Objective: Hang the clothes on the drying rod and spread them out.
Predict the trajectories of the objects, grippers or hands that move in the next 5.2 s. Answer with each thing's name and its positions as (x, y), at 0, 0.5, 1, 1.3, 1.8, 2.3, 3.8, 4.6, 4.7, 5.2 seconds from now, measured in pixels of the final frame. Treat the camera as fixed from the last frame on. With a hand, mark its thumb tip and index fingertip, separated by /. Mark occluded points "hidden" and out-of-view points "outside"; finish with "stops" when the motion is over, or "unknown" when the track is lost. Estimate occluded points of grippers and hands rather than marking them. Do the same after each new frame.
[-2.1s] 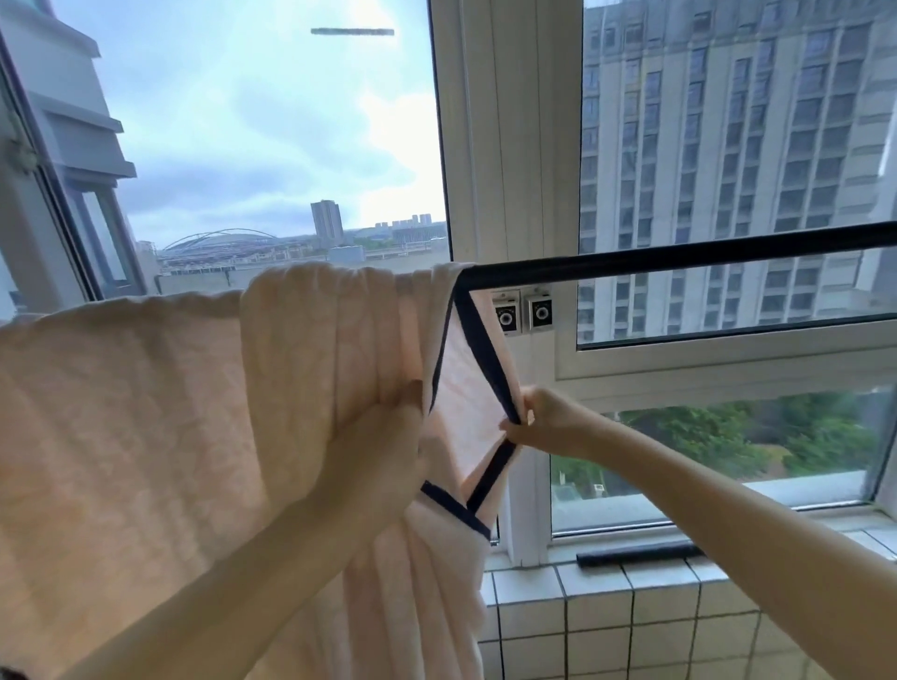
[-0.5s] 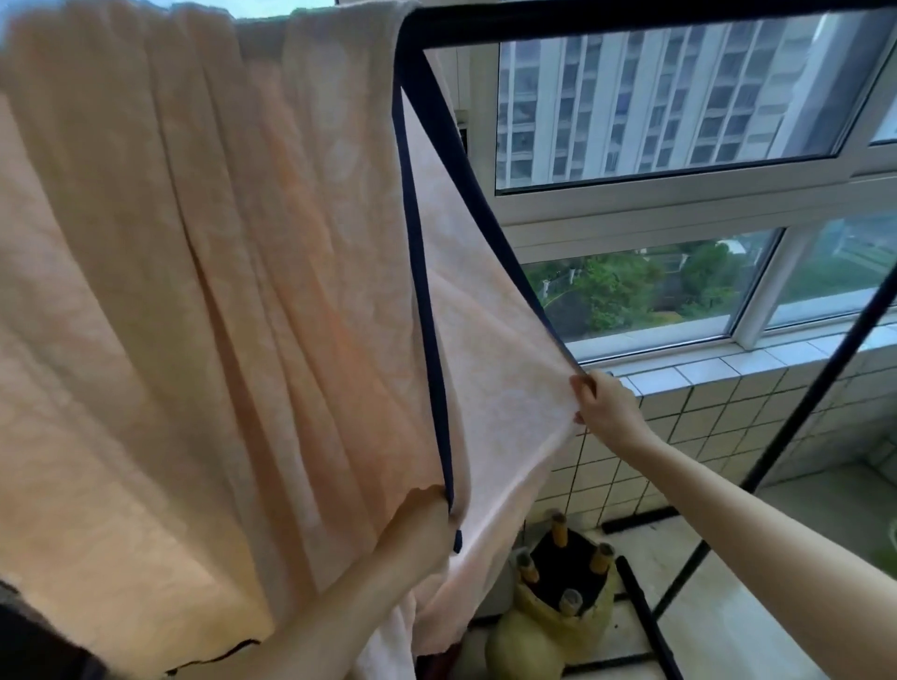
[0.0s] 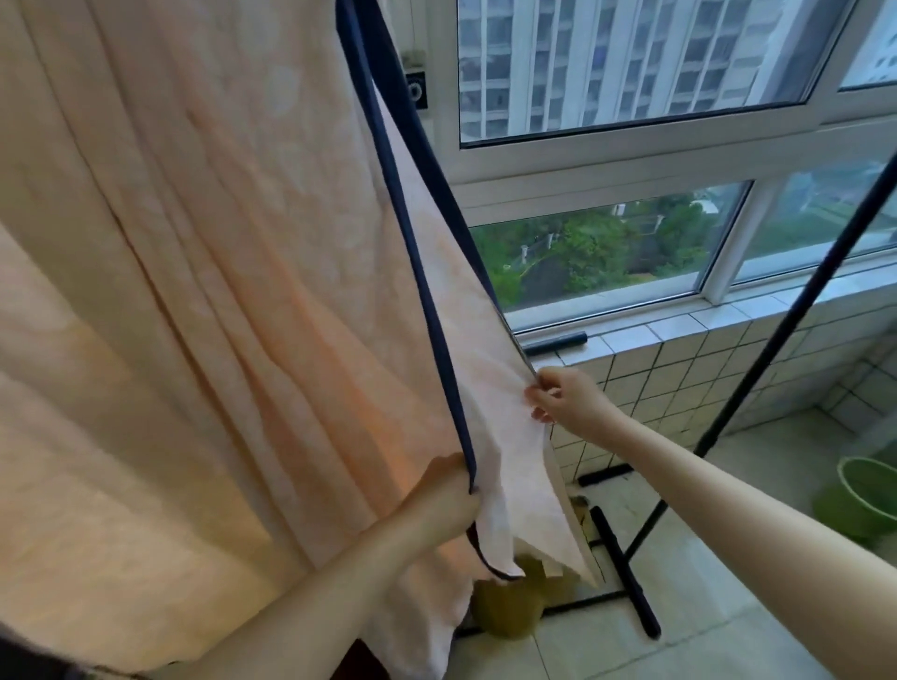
peach blanket with navy trim: (252, 308) (246, 318) (132, 329) (132, 329) (126, 301) (131, 276) (131, 273) (151, 266) stops
left hand: (479, 484)/(481, 488) (489, 477)/(483, 496) (358, 328)/(360, 313) (157, 182)/(167, 162) outside outside outside outside outside outside
right hand: (529, 389)/(530, 398) (497, 423)/(493, 423) (409, 286)/(400, 282) (214, 125)/(218, 139) outside outside outside outside outside outside

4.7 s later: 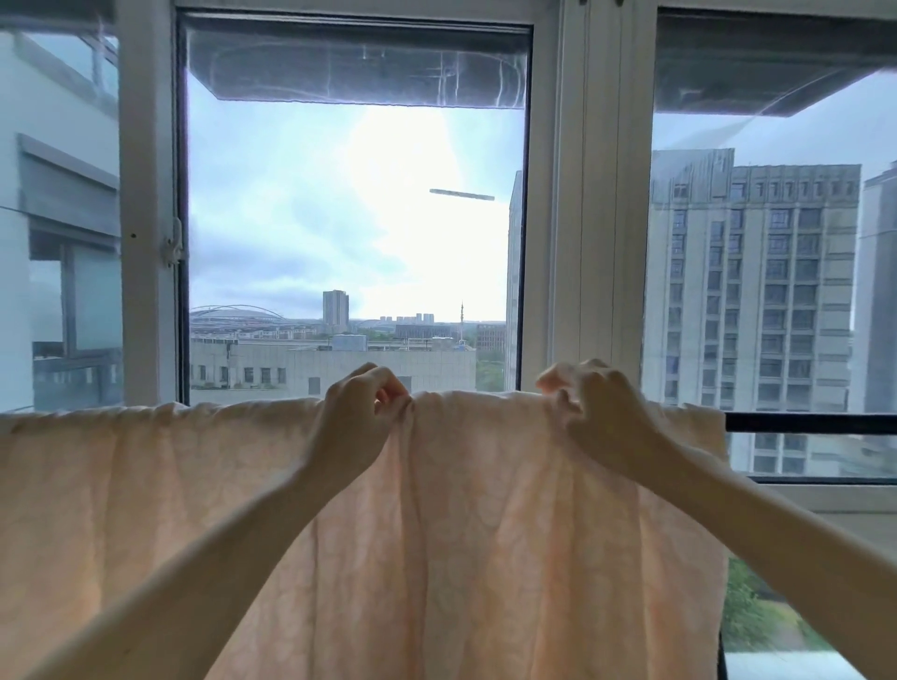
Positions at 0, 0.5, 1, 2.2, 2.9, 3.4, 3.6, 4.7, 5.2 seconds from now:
peach blanket with navy trim: (378, 547) (373, 545) (376, 548) (377, 548) (386, 553) (407, 558) (409, 558) (446, 548) (474, 561)
left hand: (402, 395)/(406, 398) (384, 396)/(390, 402) (419, 403)/(419, 400) (420, 402)/(423, 400) (385, 388)/(389, 390) (427, 391)/(428, 394) (466, 385)/(469, 388) (538, 387)/(535, 398) (562, 385)/(560, 385)
right hand: (556, 392)/(541, 386) (535, 385)/(524, 390) (513, 403)/(495, 381) (472, 409)/(465, 390) (584, 393)/(570, 399) (614, 389)/(608, 400) (622, 388)/(613, 397) (676, 389)/(669, 398) (749, 384)/(741, 389)

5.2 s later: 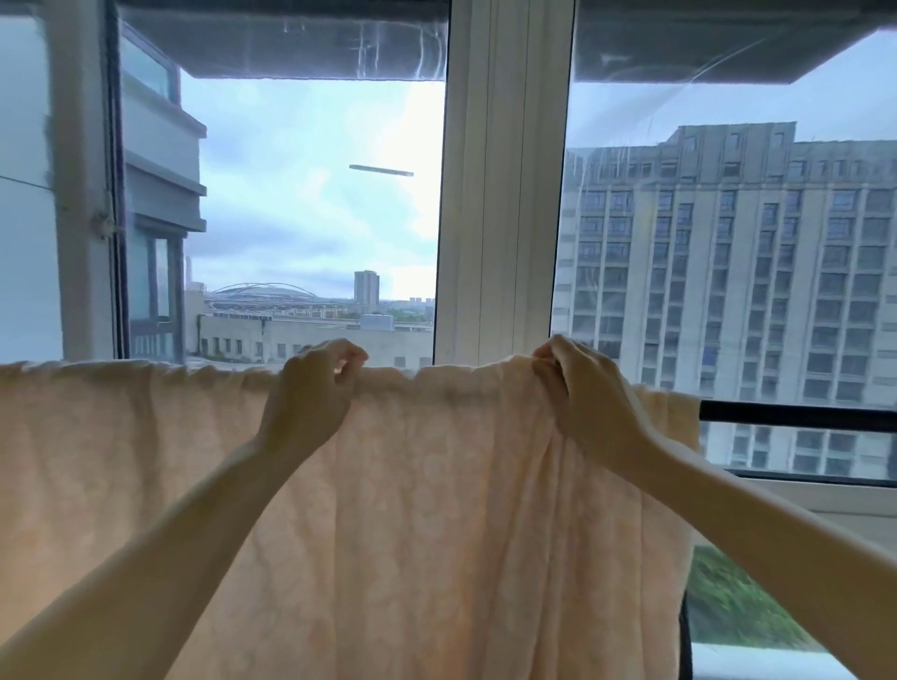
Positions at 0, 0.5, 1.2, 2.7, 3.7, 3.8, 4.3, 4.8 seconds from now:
peach blanket with navy trim: (350, 526) (357, 526) (357, 522) (370, 512) (410, 514) (413, 513) (407, 503) (399, 507)
left hand: (359, 357)/(365, 357) (411, 375)/(410, 382) (427, 369)/(434, 371) (479, 374)/(479, 381) (494, 368)/(499, 362) (534, 382)/(530, 377) (488, 360)/(490, 364) (457, 360)/(466, 359)
right hand: (538, 362)/(536, 367) (535, 376)/(535, 375) (517, 375)/(518, 372) (529, 358)/(525, 366) (585, 378)/(591, 377) (584, 375)/(589, 374) (577, 338)/(576, 337) (585, 388)/(593, 394)

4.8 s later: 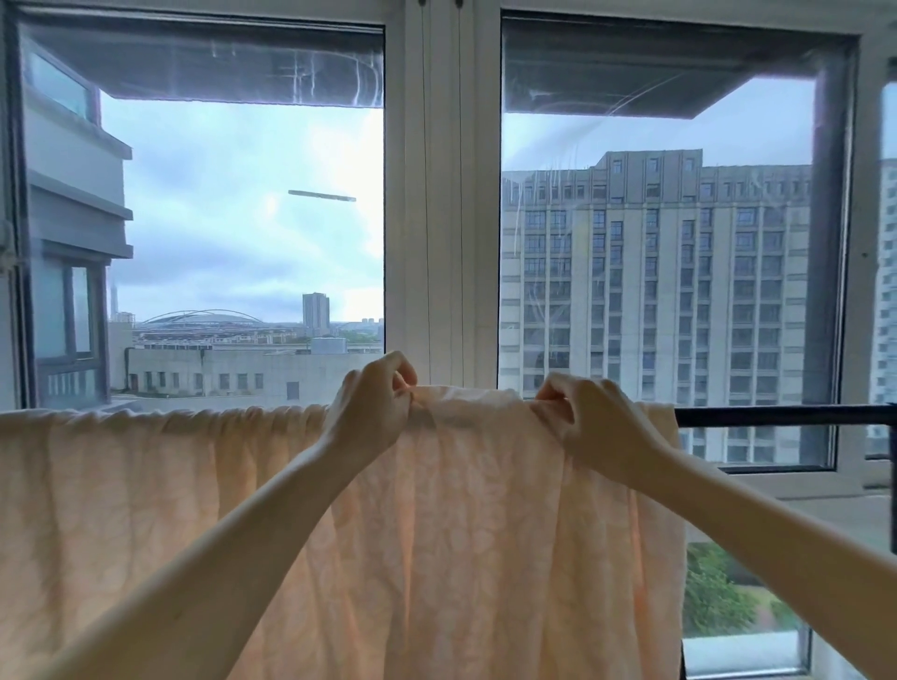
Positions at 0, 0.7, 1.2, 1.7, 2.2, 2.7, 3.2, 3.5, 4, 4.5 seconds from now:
peach blanket with navy trim: (350, 547) (372, 546) (419, 545) (477, 555) (491, 556) (478, 565) (466, 562) (483, 565) (504, 559) (514, 553)
left hand: (405, 386)/(415, 385) (448, 391)/(429, 406) (566, 412)/(548, 406) (526, 395)/(529, 406) (516, 386)/(516, 398) (549, 403)/(553, 404) (532, 383)/(538, 365) (555, 395)/(559, 401) (554, 394)/(578, 386) (596, 380)/(601, 384)
right hand: (531, 406)/(539, 412) (558, 385)/(576, 412) (584, 413)/(584, 401) (629, 387)/(607, 394) (666, 378)/(647, 390) (590, 400)/(586, 405) (561, 369)/(552, 370) (586, 393)/(585, 396) (659, 404)/(647, 398) (672, 389)/(648, 382)

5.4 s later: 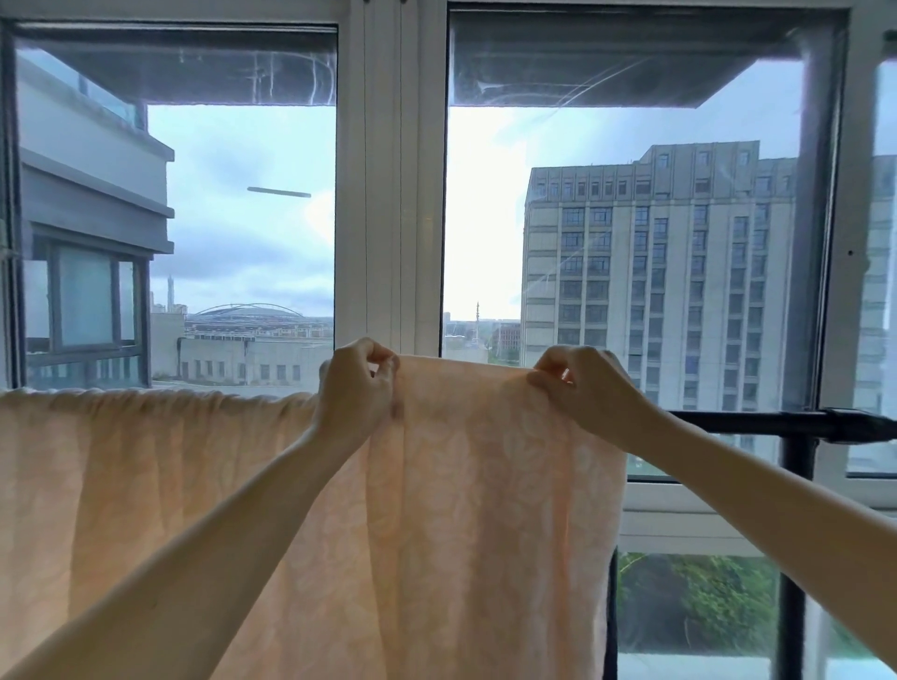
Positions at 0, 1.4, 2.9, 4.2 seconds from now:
peach blanket with navy trim: (329, 533) (318, 543) (392, 538) (513, 581)
left hand: (391, 356)/(397, 359) (402, 364)/(402, 368) (468, 383)/(466, 404) (606, 364)/(604, 364)
right hand: (528, 373)/(527, 377) (471, 412)/(478, 401) (605, 389)/(600, 408) (679, 363)/(679, 378)

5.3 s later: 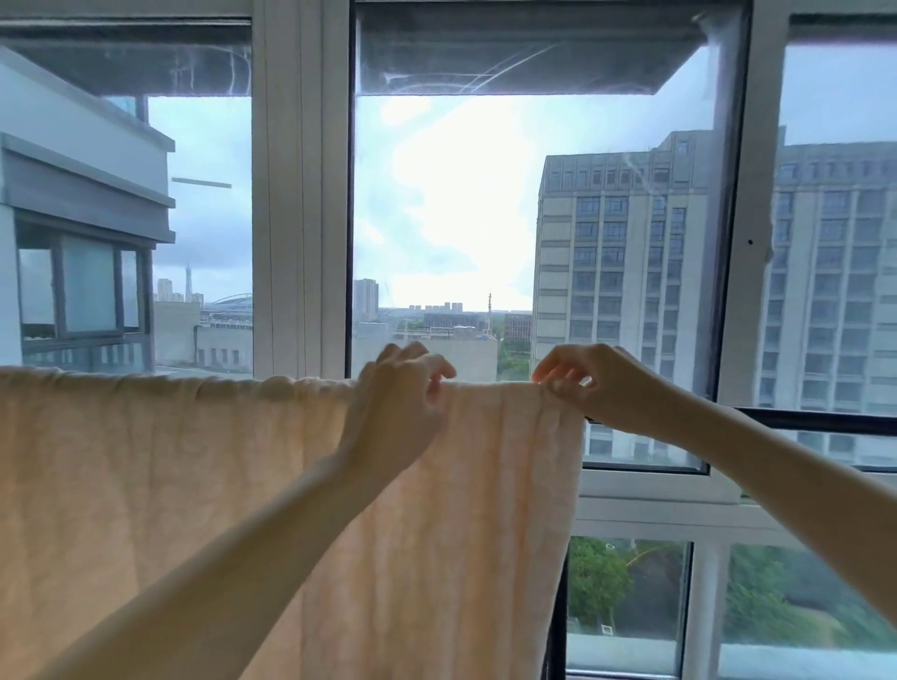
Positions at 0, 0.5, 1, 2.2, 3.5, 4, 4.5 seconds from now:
peach blanket with navy trim: (294, 526) (307, 520) (279, 526) (260, 524) (337, 531) (339, 534) (378, 536)
left hand: (443, 381)/(455, 372) (593, 476)/(520, 403) (508, 458)/(487, 409) (426, 370)/(417, 399) (509, 394)/(503, 388) (457, 366)/(464, 373) (433, 370)/(458, 385)
right hand: (549, 380)/(536, 382) (551, 408)/(531, 385) (576, 419)/(531, 388) (489, 362)/(470, 361) (597, 381)/(560, 380) (598, 378)/(570, 383) (655, 388)/(630, 393)

